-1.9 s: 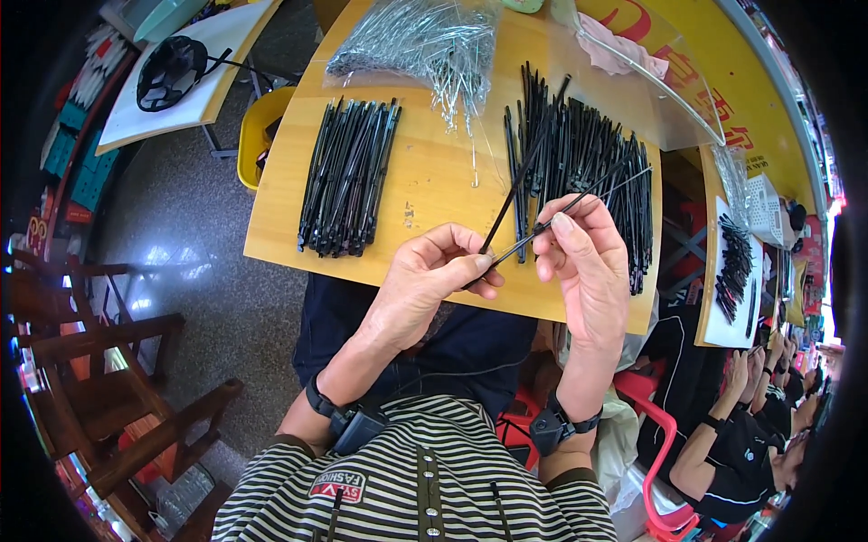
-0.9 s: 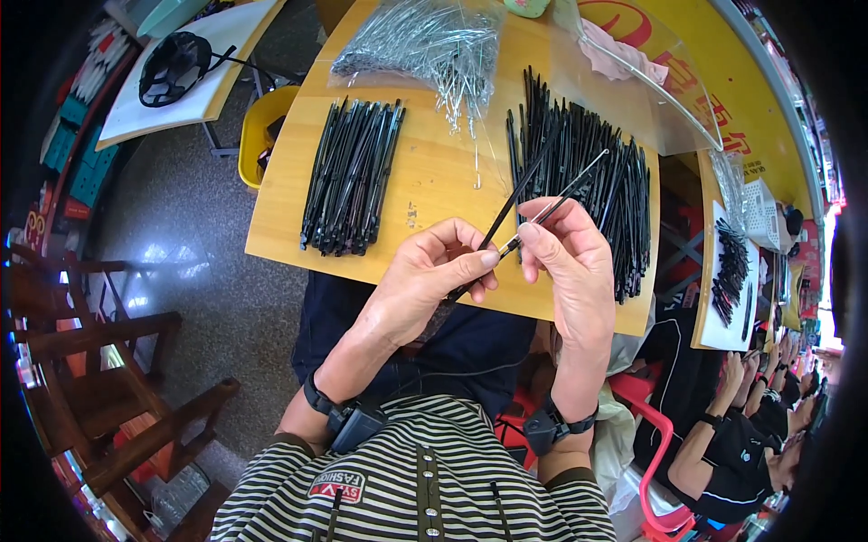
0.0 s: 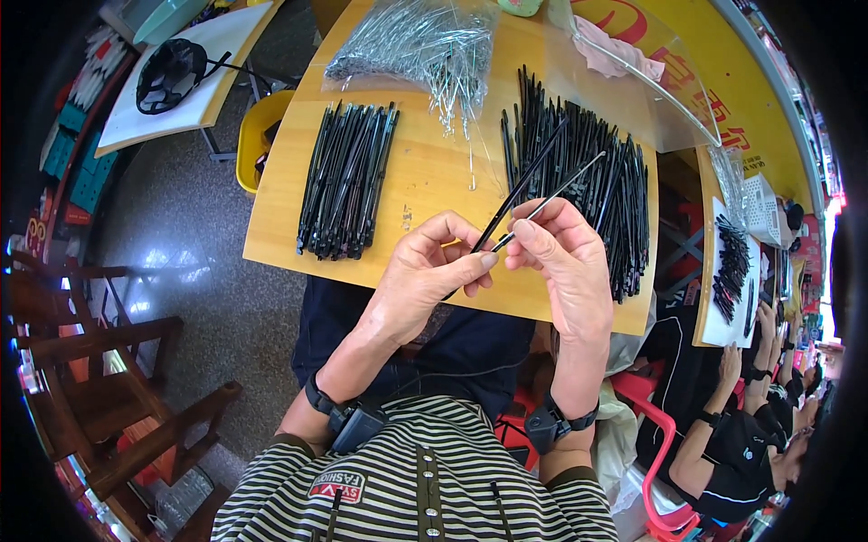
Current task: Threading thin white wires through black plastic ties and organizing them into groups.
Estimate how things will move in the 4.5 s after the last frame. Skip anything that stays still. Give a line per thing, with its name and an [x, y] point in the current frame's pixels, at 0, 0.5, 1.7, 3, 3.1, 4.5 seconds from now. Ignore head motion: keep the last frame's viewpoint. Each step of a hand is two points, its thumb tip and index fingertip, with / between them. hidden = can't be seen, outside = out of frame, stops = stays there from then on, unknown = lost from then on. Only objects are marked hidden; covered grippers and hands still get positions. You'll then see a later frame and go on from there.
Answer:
bundle of black ties: [346, 180] [346, 180] [346, 180] [346, 180] [346, 180] [412, 287]
left hand: [489, 259]/[478, 247] [489, 261]/[482, 250] [485, 244]/[486, 237] [329, 187]/[302, 178] [332, 185]/[301, 173] [397, 330]/[370, 271]
right hand: [527, 221]/[524, 214] [522, 224]/[520, 220] [519, 219]/[516, 218] [363, 242]/[388, 190] [361, 244]/[387, 190] [390, 305]/[363, 296]

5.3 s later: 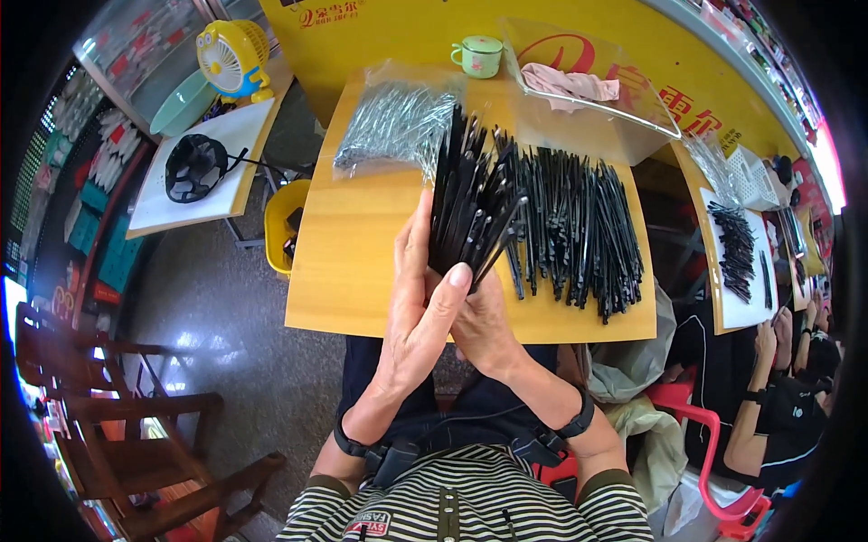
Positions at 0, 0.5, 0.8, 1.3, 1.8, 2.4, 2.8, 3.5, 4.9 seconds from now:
bundle of black ties: [464, 224] [439, 228] [442, 248] [423, 261] [440, 258] [512, 311] [696, 351] [581, 326] hidden
left hand: [461, 263]/[427, 196] [419, 254]/[422, 213] [465, 289]/[428, 230] [476, 280]/[415, 213] [478, 247]/[443, 212] [607, 324]/[593, 277] [595, 383]/[597, 353] [559, 326]/[557, 312] [558, 336]/[554, 323]
right hand: [427, 274]/[441, 230] [416, 262]/[430, 226] [417, 277]/[432, 256] [417, 285]/[427, 252] [424, 261]/[422, 230] [552, 338]/[576, 305] [684, 342]/[684, 343] [576, 325]/[575, 326] [561, 314]/[568, 304]

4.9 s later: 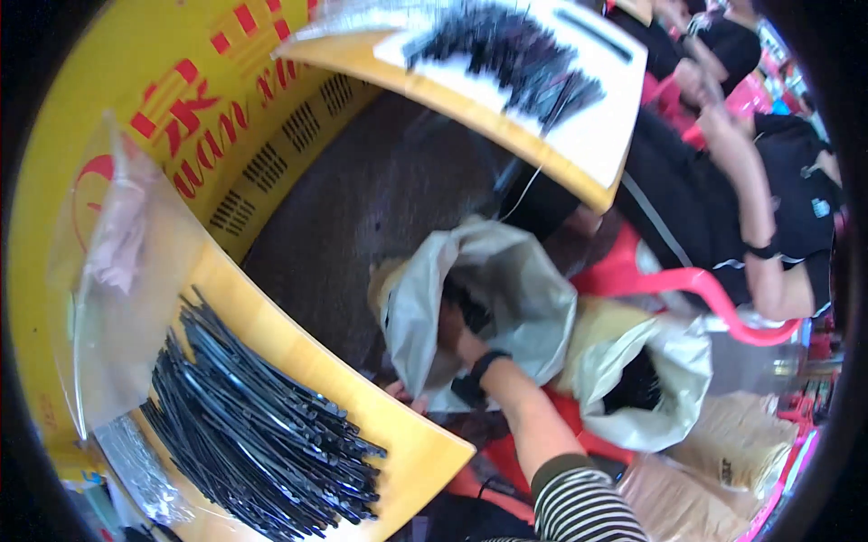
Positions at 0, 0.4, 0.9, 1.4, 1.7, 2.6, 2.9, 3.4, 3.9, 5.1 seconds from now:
black hinged tie: [238, 493] [238, 493] [238, 493] [238, 493] [238, 493] [254, 500] [242, 511] [232, 531] [233, 531] outside
thin silver wire: hidden hidden [217, 482] [217, 482] [217, 482] [217, 482] [217, 482] [218, 483] [219, 484] outside
left hand: [433, 394]/[419, 379] [535, 364]/[526, 340] [494, 421]/[485, 398] outside outside outside/[281, 513] outside/[289, 523] outside outside outside
right hand: [436, 319]/[433, 301] [486, 310]/[486, 297] unknown

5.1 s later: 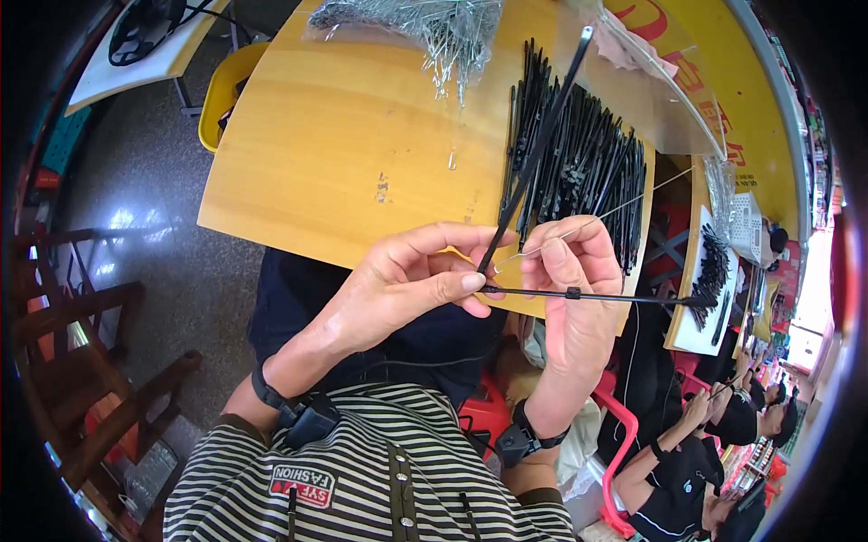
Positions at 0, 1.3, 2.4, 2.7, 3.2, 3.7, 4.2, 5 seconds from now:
black hinged tie: [499, 257] hidden [448, 257] [445, 254] [462, 249] [480, 251] [501, 231] [492, 219]
thin silver wire: [597, 217] [556, 227] [561, 206] [560, 200] [563, 276] [570, 235] [555, 220] [534, 210]
right hand: [556, 243]/[555, 239] [546, 244]/[538, 245] [496, 278]/[499, 231] [526, 276]/[529, 215] [531, 264]/[532, 233] [526, 256]/[523, 234] [520, 245]/[517, 228] [481, 229]/[481, 235]

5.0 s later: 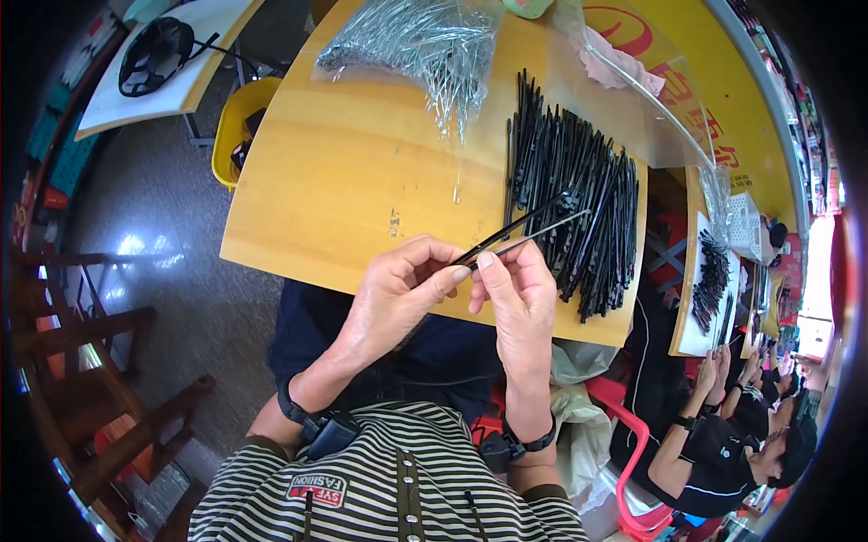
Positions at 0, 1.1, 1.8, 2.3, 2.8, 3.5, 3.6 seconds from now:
black hinged tie: [495, 247] [385, 186] stops
thin silver wire: [532, 237] [390, 163] stops
black hinged tie: [509, 176] [509, 176] [509, 176] [492, 198] [500, 221] [476, 260] [477, 259]
thin silver wire: [457, 183] [484, 218] [551, 225] [531, 220] [519, 210] [715, 334] [717, 330]
left hand: [462, 274]/[461, 268] [393, 202]/[377, 182] [479, 249]/[462, 230] [444, 248]/[430, 246] [440, 269]/[439, 268] [455, 250]/[463, 246] [457, 252]/[464, 248]
right hand: [486, 256]/[486, 261] [484, 244]/[491, 248] [524, 290]/[526, 297] [504, 282]/[507, 291] [500, 247]/[493, 250] [676, 317]/[673, 308] [690, 322]/[687, 313]

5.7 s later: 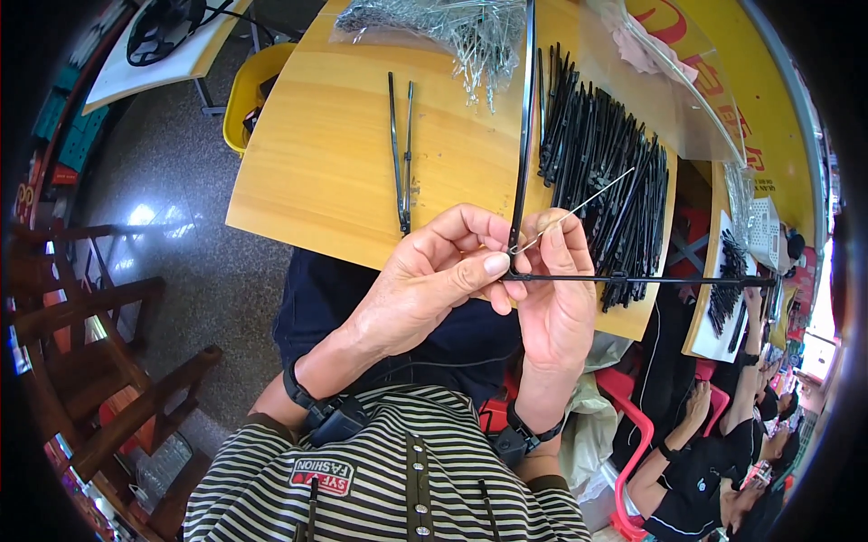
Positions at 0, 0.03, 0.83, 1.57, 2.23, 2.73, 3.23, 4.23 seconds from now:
black hinged tie: [519, 257] [519, 257] [515, 255] [512, 253] [514, 256] [506, 250] [549, 227] [546, 216]
thin silver wire: [572, 211] [572, 211] [559, 207] [595, 204] [601, 209] [594, 229] [608, 219] [594, 208]
right hand: [560, 229]/[550, 233] [560, 229]/[550, 233] [551, 222]/[542, 227] [565, 222]/[560, 228] [581, 230]/[566, 230] [615, 238]/[591, 228] [595, 232]/[572, 221] [560, 226]/[548, 220]

